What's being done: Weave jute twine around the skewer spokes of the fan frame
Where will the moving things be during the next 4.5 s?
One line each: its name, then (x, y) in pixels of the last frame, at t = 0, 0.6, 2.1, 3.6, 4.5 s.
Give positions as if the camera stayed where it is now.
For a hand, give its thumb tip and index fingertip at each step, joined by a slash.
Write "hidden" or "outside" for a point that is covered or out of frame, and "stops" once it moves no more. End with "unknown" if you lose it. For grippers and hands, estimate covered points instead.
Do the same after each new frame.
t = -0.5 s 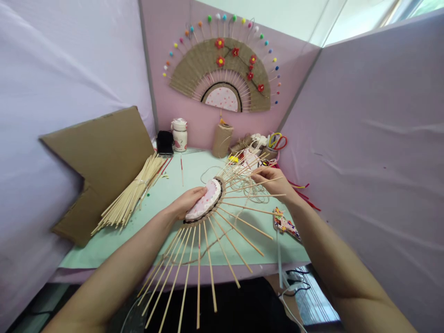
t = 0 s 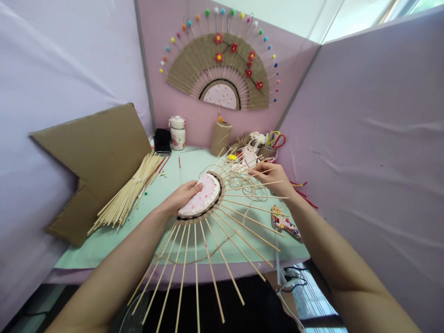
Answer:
right hand: (247, 171)/(254, 176) (265, 165)/(269, 161) (247, 172)/(250, 172) (248, 185)/(248, 184) (247, 187)/(247, 188)

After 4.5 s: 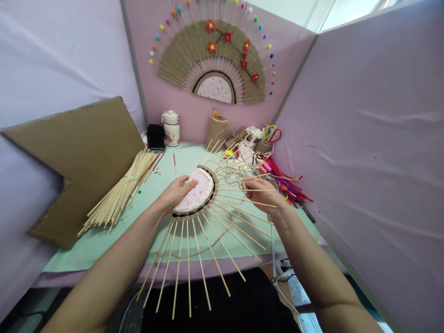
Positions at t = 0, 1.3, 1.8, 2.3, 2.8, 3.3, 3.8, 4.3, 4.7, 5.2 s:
skewer fan frame with pink semicircle base: (203, 201) (195, 193) (195, 193) (190, 206) (186, 214) (186, 215) (187, 215) (187, 214) (186, 215) (184, 211)
loose jute twine strand: (241, 180) (243, 179) (243, 179) (244, 181) (235, 192) (233, 192) (233, 191) (232, 191) (233, 190) (240, 185)
left hand: (202, 181)/(196, 184) (195, 172)/(191, 179) (193, 174)/(188, 179) (190, 187)/(185, 189) (183, 196)/(176, 196) (183, 197)/(172, 196) (182, 197)/(172, 197) (182, 197)/(172, 197) (182, 197)/(171, 197) (181, 195)/(172, 191)
right hand: (243, 183)/(243, 183) (278, 218)/(280, 200) (280, 205)/(285, 191) (250, 187)/(249, 185) (233, 206)/(226, 204) (227, 206)/(219, 207) (227, 207)/(219, 209) (228, 208)/(218, 208) (230, 207)/(220, 202) (244, 196)/(238, 193)

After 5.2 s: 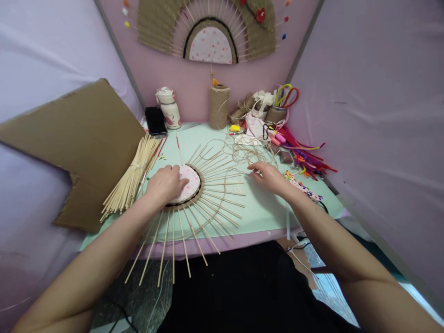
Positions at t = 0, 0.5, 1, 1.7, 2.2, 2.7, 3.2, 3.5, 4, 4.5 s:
floral patterned hot glue gun: (298, 185) (298, 185) (298, 185) (293, 172) (239, 175) (236, 176) (235, 175) (235, 175) (234, 175) (255, 178)
left hand: (186, 178)/(177, 175) (208, 183)/(216, 176) (211, 186)/(218, 177) (209, 187)/(217, 177) stops
right hand: (252, 173)/(246, 170) (251, 173)/(248, 175) (298, 174)/(295, 170) (289, 180)/(288, 185) (238, 177)/(239, 186) stops

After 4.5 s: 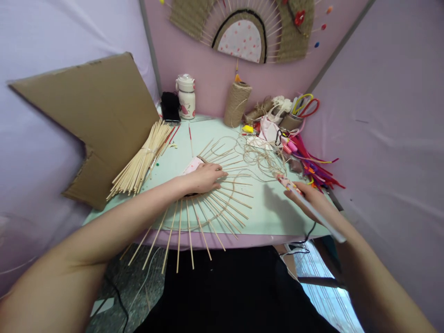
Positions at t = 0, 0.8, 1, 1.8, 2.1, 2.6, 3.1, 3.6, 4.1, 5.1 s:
floral patterned hot glue gun: (270, 181) (302, 192) (310, 195) stops
loose jute twine strand: (261, 157) (261, 157) (261, 157) (249, 157) (249, 157) (250, 157) (253, 158) (256, 161) (256, 159) (247, 151)
left hand: (219, 185)/(227, 176) (219, 184)/(226, 175) (219, 185)/(227, 175) (219, 185)/(226, 176) (219, 185)/(226, 176) (229, 185)/(234, 176) stops

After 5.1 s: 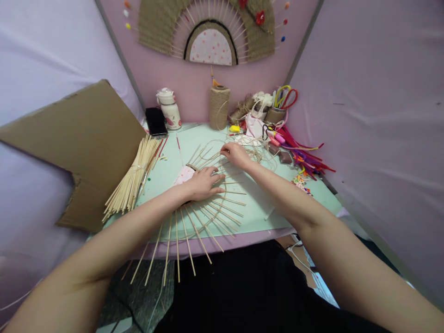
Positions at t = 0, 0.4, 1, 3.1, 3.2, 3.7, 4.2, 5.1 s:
skewer fan frame with pink semicircle base: (194, 196) (194, 196) (192, 195) (189, 171) (185, 170) (166, 165) (167, 166) (171, 166)
loose jute twine strand: (232, 153) (237, 152) (253, 151) (253, 151) (253, 151) (254, 143) (282, 162) (282, 162)
left hand: (223, 189)/(224, 177) (223, 189)/(224, 172) (184, 171)/(176, 157) (194, 163)/(202, 157) (193, 163)/(200, 156) (186, 157)/(191, 148) (186, 159)/(193, 150) (191, 158)/(199, 154)
right hand: (222, 152)/(221, 154) (234, 149)/(232, 149) (294, 178)/(290, 176) (247, 173)/(239, 170) (243, 177)/(236, 174) (298, 72)/(289, 79) (251, 182)/(243, 173) (298, 196)/(301, 186)

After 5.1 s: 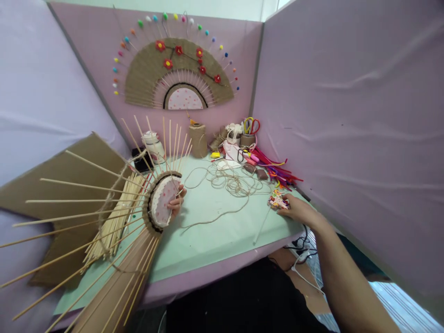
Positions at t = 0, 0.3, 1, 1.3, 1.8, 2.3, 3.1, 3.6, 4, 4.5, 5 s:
skewer fan frame with pink semicircle base: (154, 201) (154, 202) (166, 205) (168, 204) (170, 205) (170, 205) (170, 205) (170, 205) (172, 204) (176, 206) hidden
floral patterned hot glue gun: (280, 201) (298, 192) (181, 156) (179, 156) (180, 159) (182, 158) (186, 159) (214, 165) (281, 201) (281, 205) (281, 205)
loose jute twine strand: (235, 183) (235, 183) (235, 183) (235, 183) (235, 183) (235, 183) (235, 183) (235, 183) (235, 183) (235, 183) (208, 183)
left hand: (175, 190)/(180, 186) (175, 192)/(181, 186) (179, 196)/(189, 190) (181, 196)/(191, 190) stops
right hand: (279, 210)/(281, 200) (296, 199)/(298, 198) (192, 159)/(189, 170) (190, 159)/(187, 171) (190, 160)/(188, 174) (191, 161)/(188, 174) (192, 160)/(191, 175) (215, 169)/(215, 177) (281, 204)/(283, 205) (219, 190)/(219, 187) (204, 171)/(209, 173)

